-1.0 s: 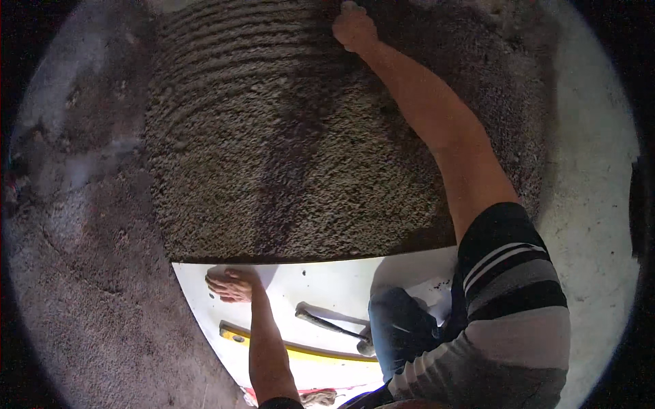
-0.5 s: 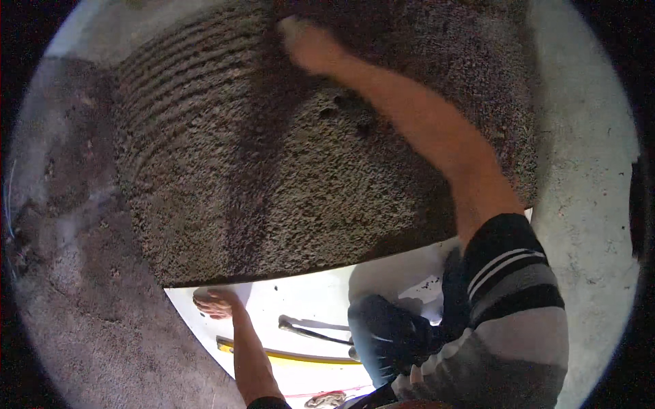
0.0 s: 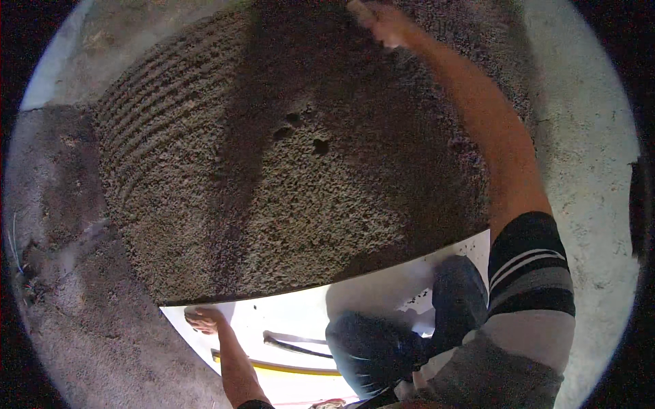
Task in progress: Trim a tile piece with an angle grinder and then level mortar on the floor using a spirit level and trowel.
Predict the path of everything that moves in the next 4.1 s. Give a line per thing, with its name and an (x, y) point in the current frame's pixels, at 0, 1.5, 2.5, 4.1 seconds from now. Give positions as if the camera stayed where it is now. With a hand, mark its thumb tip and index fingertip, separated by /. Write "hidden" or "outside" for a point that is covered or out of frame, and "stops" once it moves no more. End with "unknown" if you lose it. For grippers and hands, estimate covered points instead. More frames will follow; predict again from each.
hand trowel with pale handle: (363, 14) (413, 7) (296, 153) (391, 24)
left hand: (194, 309)/(184, 315) (214, 312)/(203, 317) (214, 316)/(201, 323) (216, 319)/(203, 328)
right hand: (370, 11)/(363, 18) outside (310, 157)/(292, 140) (371, 41)/(370, 24)

